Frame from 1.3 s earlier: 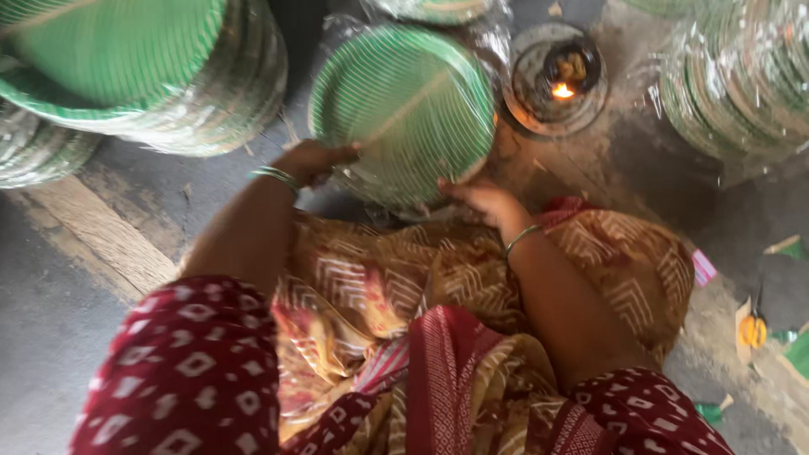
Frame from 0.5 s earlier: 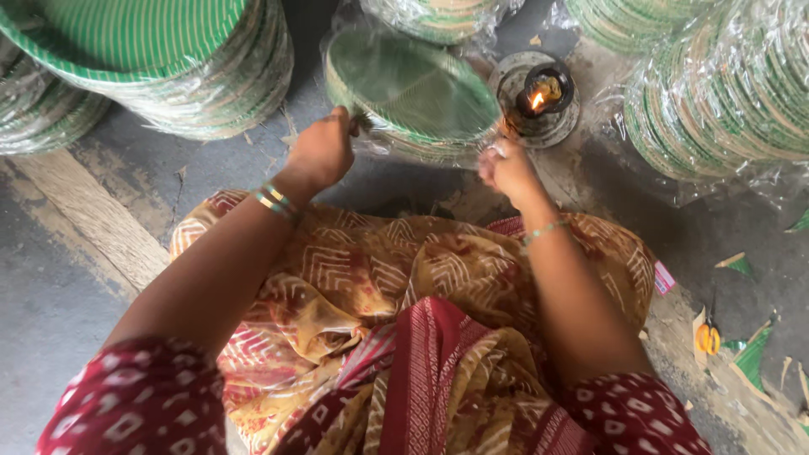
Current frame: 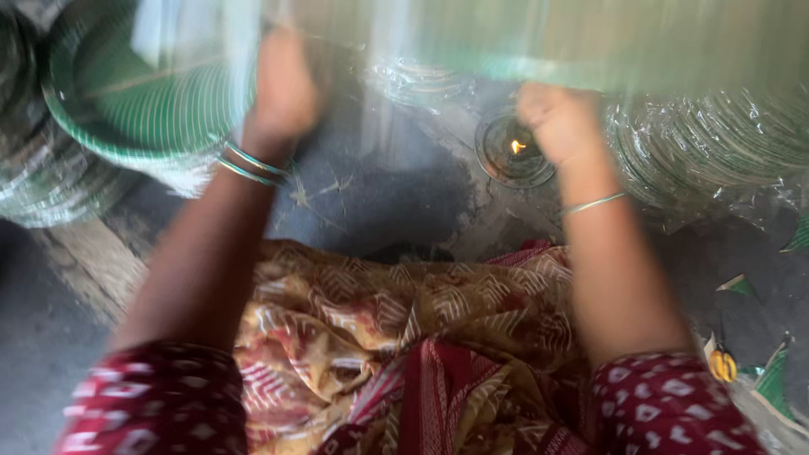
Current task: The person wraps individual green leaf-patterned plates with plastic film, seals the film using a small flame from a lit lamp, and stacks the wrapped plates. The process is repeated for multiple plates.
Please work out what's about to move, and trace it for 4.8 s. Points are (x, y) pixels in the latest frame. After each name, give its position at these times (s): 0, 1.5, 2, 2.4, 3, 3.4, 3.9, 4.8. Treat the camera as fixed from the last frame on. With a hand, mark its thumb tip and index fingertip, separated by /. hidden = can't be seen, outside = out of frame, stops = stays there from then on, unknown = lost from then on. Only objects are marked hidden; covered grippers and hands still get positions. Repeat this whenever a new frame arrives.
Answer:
plastic-wrapped pack of green leaf-patterned plates: (506, 35) (487, 197) (457, 195) (489, 233) (506, 206) (482, 207) (459, 188) (432, 171)
left hand: (329, 46)/(319, 29) (463, 110)/(454, 114) (417, 101)/(420, 106) (419, 111)/(425, 126) (441, 157)/(438, 164) (445, 197)/(413, 183) (424, 162)/(402, 129) (369, 217)/(362, 221)
right hand: (531, 88)/(541, 98) (572, 169)/(587, 174) (505, 203)/(504, 175) (435, 137)/(439, 134) (563, 149)/(560, 147) (561, 173)/(559, 176) (536, 186)/(541, 170) (480, 242)/(489, 245)

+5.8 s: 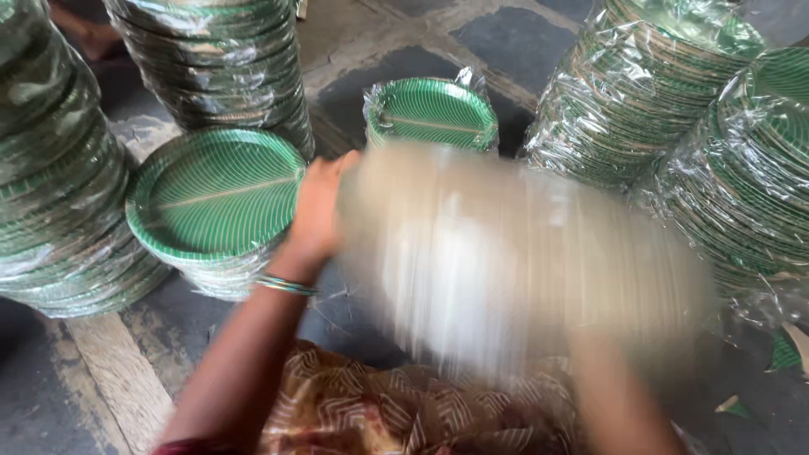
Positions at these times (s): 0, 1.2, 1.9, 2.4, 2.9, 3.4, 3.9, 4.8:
plastic-wrapped pack of green leaf-patterned plates: (518, 259) (439, 309) (399, 287) (414, 299) (420, 316) (445, 287) (432, 296) (289, 177)
left hand: (369, 194)/(359, 182) (400, 241)/(395, 243) (353, 207)/(358, 214) (391, 256)/(396, 250) (429, 257)/(424, 248) (392, 258)/(392, 272) (408, 268)/(379, 268) (300, 238)/(304, 219)
right hand: (531, 249)/(522, 250) (509, 284)/(523, 288) (464, 287)/(463, 266) (441, 291)/(439, 263) (442, 275)/(446, 269) (508, 253)/(502, 257) (500, 266)/(496, 270) (425, 242)/(429, 208)

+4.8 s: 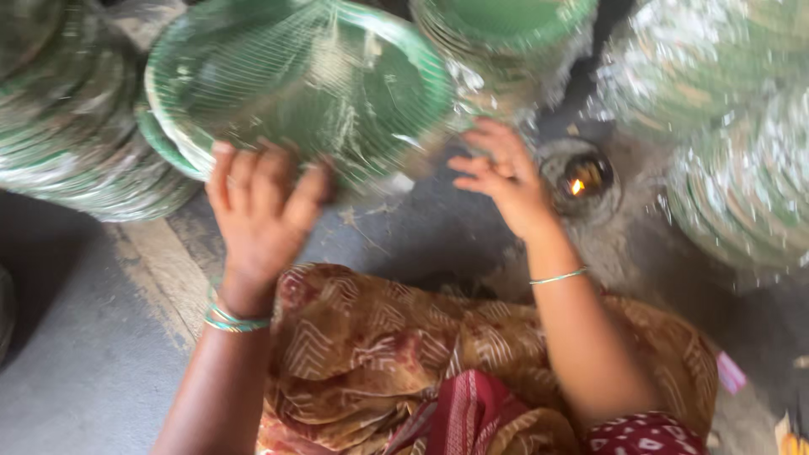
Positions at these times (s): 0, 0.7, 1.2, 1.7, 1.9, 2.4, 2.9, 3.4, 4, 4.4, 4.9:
plastic-wrapped pack of green leaf-patterned plates: (301, 91) (195, 63) (181, 78) stops
plastic-wrapped pack of green leaf-patterned plates: (506, 15) (506, 15) outside outside (431, 180) (416, 159) (418, 192) (421, 171) (425, 183) (421, 170) (428, 167)
left hand: (322, 175)/(322, 154) (221, 164)/(171, 101) (405, 33)/outside outside outside (298, 185)/(304, 183) (380, 210)/(322, 196) (368, 223)/(349, 213) (365, 179)/(309, 179) (376, 194)/(354, 211) (380, 205)/(378, 220)
right hand: (477, 173)/(484, 127) (312, 157)/(315, 89) (508, 163)/(519, 132) (584, 150)/(593, 120) (567, 175)/(560, 156) (524, 233)/(533, 232) (474, 228)/(513, 225) (460, 247)/(467, 243) (481, 218)/(525, 206) (470, 228)/(472, 241) (505, 218)/(500, 225)

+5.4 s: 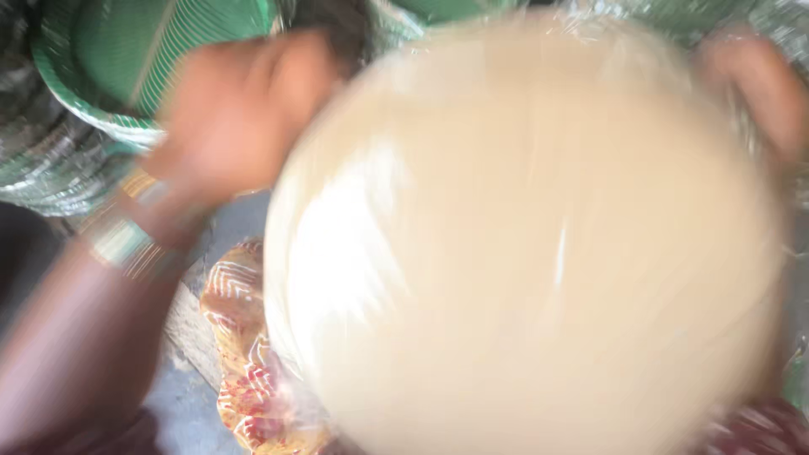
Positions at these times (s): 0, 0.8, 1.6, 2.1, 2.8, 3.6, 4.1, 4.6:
plastic-wrapped pack of green leaf-patterned plates: (525, 246) (479, 221) (469, 211) (480, 219) (481, 231) (488, 217) (469, 208) (481, 188)
left hand: (335, 107)/(316, 88) (440, 147)/(439, 146) (451, 124)/(452, 125) (450, 158)/(464, 147) (409, 120)/(425, 156) (455, 197)/(427, 190) (434, 179)/(417, 161) (446, 222)/(423, 170)
right hand: (607, 109)/(592, 129) (566, 186)/(561, 186) (550, 209)/(561, 190) (549, 168)/(547, 154) (527, 180)/(525, 170) (568, 194)/(561, 196) (558, 204)/(558, 194) (596, 182)/(565, 165)

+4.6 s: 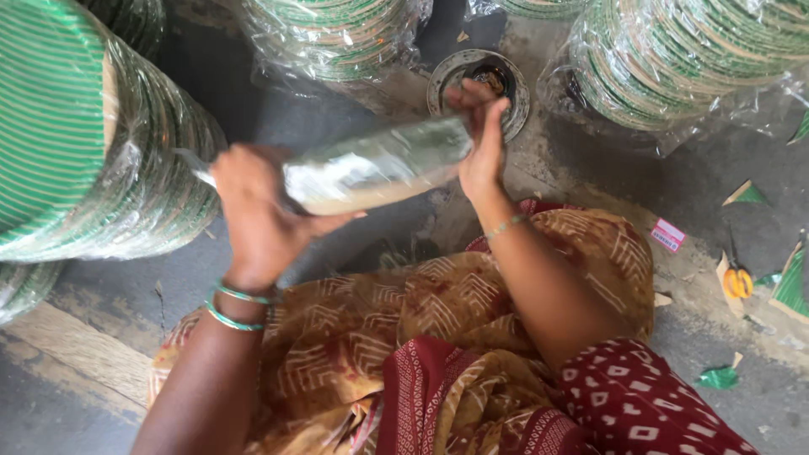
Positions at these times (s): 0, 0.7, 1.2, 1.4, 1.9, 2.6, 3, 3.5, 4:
plastic-wrapped pack of green leaf-patterned plates: (373, 164) (374, 159) (385, 169) (425, 272) (378, 181) (431, 187) (387, 193) (380, 215) (419, 174)
left hand: (343, 218)/(294, 172) (332, 237)/(327, 236) (306, 207)/(301, 193) (235, 228)/(223, 204) (273, 146)/(254, 132) (358, 127)/(353, 132) (308, 112)/(305, 115) (379, 145)/(374, 134) (342, 147)/(334, 155)
right hand: (492, 116)/(459, 104) (448, 201)/(459, 207) (495, 197)/(502, 199) (591, 144)/(574, 151) (490, 125)/(483, 133) (501, 127)/(518, 126) (471, 157)/(472, 129) (394, 159)/(390, 144) (497, 105)/(490, 109)

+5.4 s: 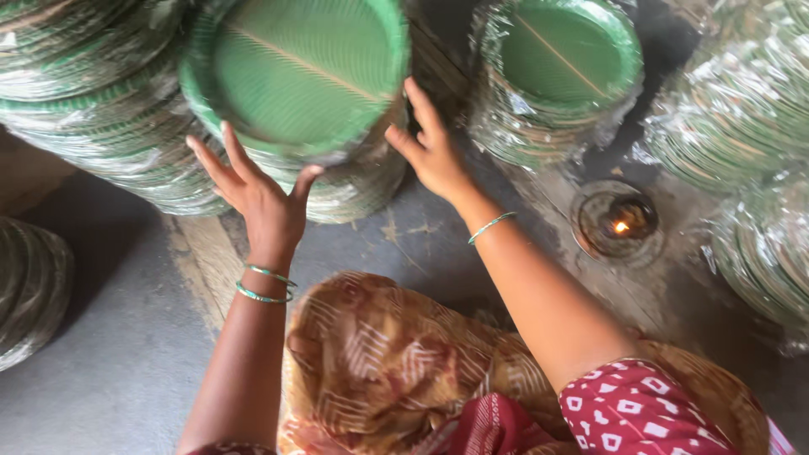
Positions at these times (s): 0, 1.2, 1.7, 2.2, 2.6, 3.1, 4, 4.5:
plastic-wrapped pack of green leaf-patterned plates: (297, 61) (278, 108) stops
plastic-wrapped pack of green leaf-patterned plates: (562, 53) (588, 27) (475, 196) (477, 201) (484, 203) (505, 199) (610, 138) (516, 259)
left hand: (322, 167)/(234, 124) outside unknown
right hand: (395, 131)/(426, 77) (788, 226)/(737, 188) (639, 216)/(611, 200) (574, 302)/(569, 302) (527, 258)/(574, 261) (572, 270)/(567, 279) (608, 265)/(598, 263) (597, 241)/(595, 240)

